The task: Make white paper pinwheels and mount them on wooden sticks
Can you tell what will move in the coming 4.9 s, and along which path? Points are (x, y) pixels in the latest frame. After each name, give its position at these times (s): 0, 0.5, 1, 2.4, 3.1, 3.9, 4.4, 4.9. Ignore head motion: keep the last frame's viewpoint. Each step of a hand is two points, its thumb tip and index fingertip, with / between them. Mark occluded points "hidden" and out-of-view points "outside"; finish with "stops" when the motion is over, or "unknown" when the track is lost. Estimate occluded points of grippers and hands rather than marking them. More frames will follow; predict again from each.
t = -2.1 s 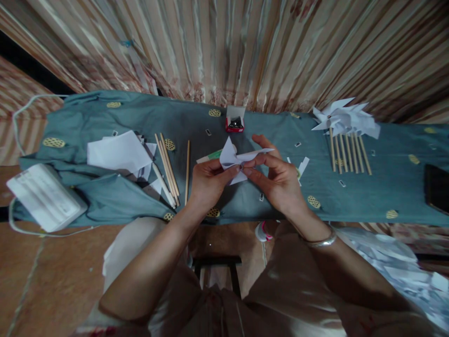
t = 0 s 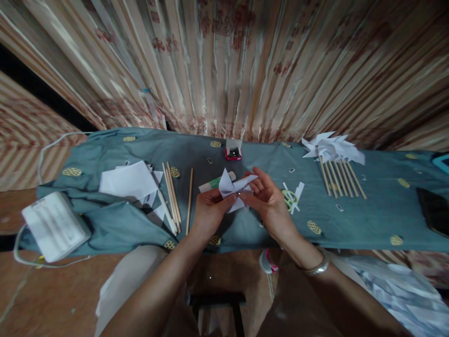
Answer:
right hand: (239, 196)/(251, 170) (240, 195)/(248, 170) (242, 194)/(250, 171) (239, 192)/(247, 173) (238, 191)/(246, 174) (238, 192)/(244, 175) (238, 194)/(243, 178) (235, 194)/(239, 180)

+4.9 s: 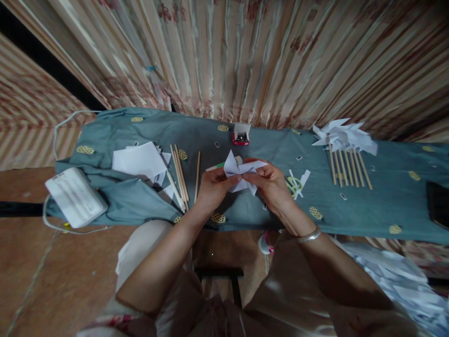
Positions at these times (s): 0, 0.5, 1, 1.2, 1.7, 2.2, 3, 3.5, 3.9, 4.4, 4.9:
white paper pinwheel: (240, 173) (239, 174) (238, 174) (238, 173) (237, 173) (236, 174) (249, 173) (259, 176) (257, 197) (255, 221) (251, 221)
wooden stick: (197, 179) (197, 179) (197, 179) (197, 179) (197, 179) (197, 179) (197, 182) (196, 180) (241, 214) (248, 234) (245, 235)
left hand: (247, 177)/(241, 173) (245, 177)/(240, 172) (243, 177)/(239, 172) (243, 177)/(239, 172) (242, 176)/(237, 172) (242, 177)/(236, 173) (200, 170)/(201, 160) (204, 170)/(205, 162) (249, 198)/(244, 194) (256, 221)/(251, 221) (253, 224)/(249, 222)
right hand: (242, 175)/(246, 162) (241, 177)/(244, 165) (240, 176)/(244, 165) (240, 176)/(243, 165) (238, 176)/(240, 166) (238, 177)/(241, 167) (253, 174)/(254, 166) (262, 178)/(265, 171) (263, 200)/(266, 194) (263, 219)/(261, 215) (262, 218)/(258, 213)

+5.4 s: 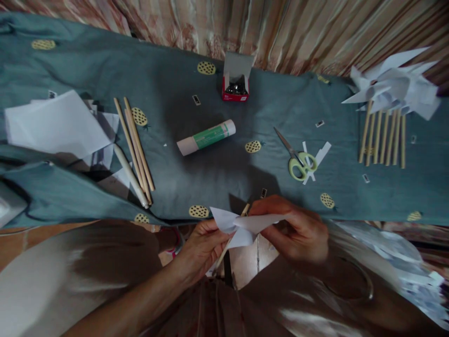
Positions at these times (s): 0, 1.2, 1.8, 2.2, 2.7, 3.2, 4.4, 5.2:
white paper pinwheel: (240, 225) (240, 226) (240, 226) (239, 215) (232, 206) (231, 203) (232, 202) (232, 196)
wooden stick: (230, 241) (231, 239) (232, 239) (230, 240) (222, 256) (228, 256) (238, 254) (236, 258)
left hand: (242, 232)/(237, 223) (243, 233)/(237, 227) (241, 234)/(236, 227) (240, 230)/(236, 227) (233, 229)/(231, 222) (231, 235)/(236, 236) (246, 236)/(243, 240) (240, 233)/(241, 236)
right hand: (256, 219)/(251, 217) (257, 220)/(250, 219) (255, 222)/(249, 219) (248, 212)/(246, 207) (237, 206)/(235, 200) (233, 201)/(230, 197) (234, 200)/(235, 195) (231, 190)/(235, 189)

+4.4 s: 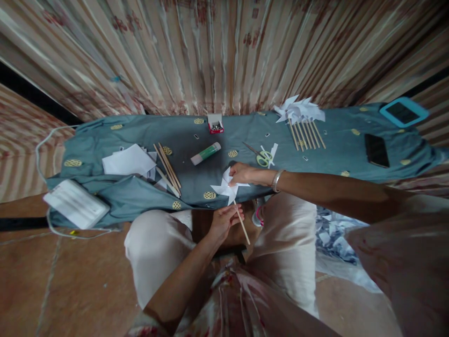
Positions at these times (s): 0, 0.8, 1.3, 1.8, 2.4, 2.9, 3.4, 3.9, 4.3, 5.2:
white paper pinwheel: (229, 186) (227, 178) (214, 129) (215, 129) (235, 135) (233, 133) (231, 131) (231, 132) (236, 133) (242, 137)
wooden stick: (239, 214) (236, 210) (226, 163) (224, 158) (234, 167) (233, 164) (232, 162) (232, 162) (233, 165) (237, 168)
left hand: (242, 204)/(241, 207) (237, 198)/(237, 199) (227, 150)/(226, 152) (226, 149)/(225, 152) (240, 161)/(238, 164) (239, 159)/(236, 161) (237, 158)/(235, 160) (237, 157)/(235, 159) (240, 161)/(238, 163) (243, 165)/(242, 167)
right hand: (231, 186)/(230, 183) (225, 174)/(228, 176) (240, 152)/(237, 162) (223, 165)/(225, 172) (251, 131)/(249, 135) (245, 136)/(245, 139) (242, 139)/(241, 142) (240, 140)/(238, 146) (261, 123)/(255, 132) (250, 131)/(248, 135)

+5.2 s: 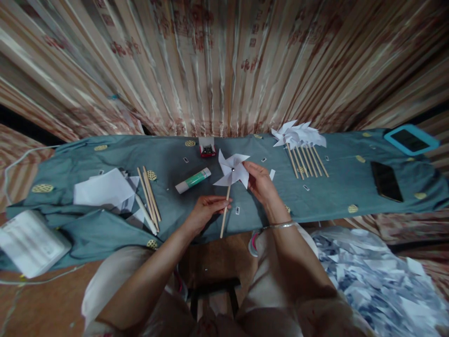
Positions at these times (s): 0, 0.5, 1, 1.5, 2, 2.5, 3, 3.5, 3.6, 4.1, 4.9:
white paper pinwheel: (233, 168) (231, 168) (230, 168) (229, 167) (228, 167) (228, 167) (228, 167) (227, 167) (226, 166) (227, 167) (221, 162)
wooden stick: (227, 204) (225, 203) (225, 204) (224, 202) (224, 202) (224, 202) (224, 202) (223, 202) (223, 202) (223, 201) (220, 197)
left hand: (233, 202)/(232, 201) (232, 201)/(231, 200) (232, 202)/(231, 200) (231, 201)/(230, 199) (231, 200)/(230, 198) (230, 200)/(229, 197) (230, 200)/(229, 198) (229, 199)/(229, 197) (229, 199)/(229, 196) (229, 199)/(229, 197) (227, 195)/(225, 193)
right hand: (242, 164)/(240, 166) (239, 166)/(240, 169) (246, 160)/(244, 164) (243, 163)/(244, 163) (237, 170)/(239, 170) (236, 171)/(238, 170) (235, 172)/(239, 164) (232, 174)/(234, 168) (231, 175)/(233, 169) (243, 162)/(239, 166) (234, 170)/(236, 173)

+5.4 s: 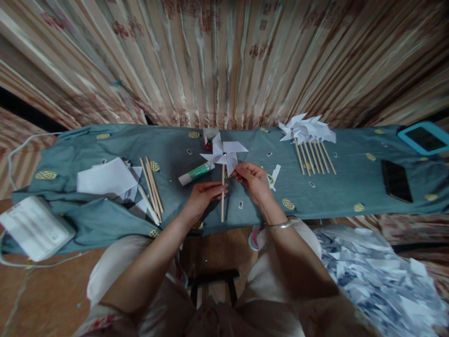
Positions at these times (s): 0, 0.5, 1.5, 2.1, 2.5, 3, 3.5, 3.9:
white paper pinwheel: (224, 154) (224, 153) (231, 158) (228, 157) (227, 156) (221, 150) (211, 146) (263, 124)
wooden stick: (223, 189) (222, 188) (226, 194) (225, 193) (224, 192) (223, 188) (219, 184) (268, 161)
right hand: (234, 167)/(235, 170) (230, 171)/(230, 174) (247, 160)/(245, 162) (242, 162)/(241, 166) (238, 166)/(237, 168) (238, 170)/(235, 175) (216, 202)/(220, 204) (266, 173)/(266, 177)

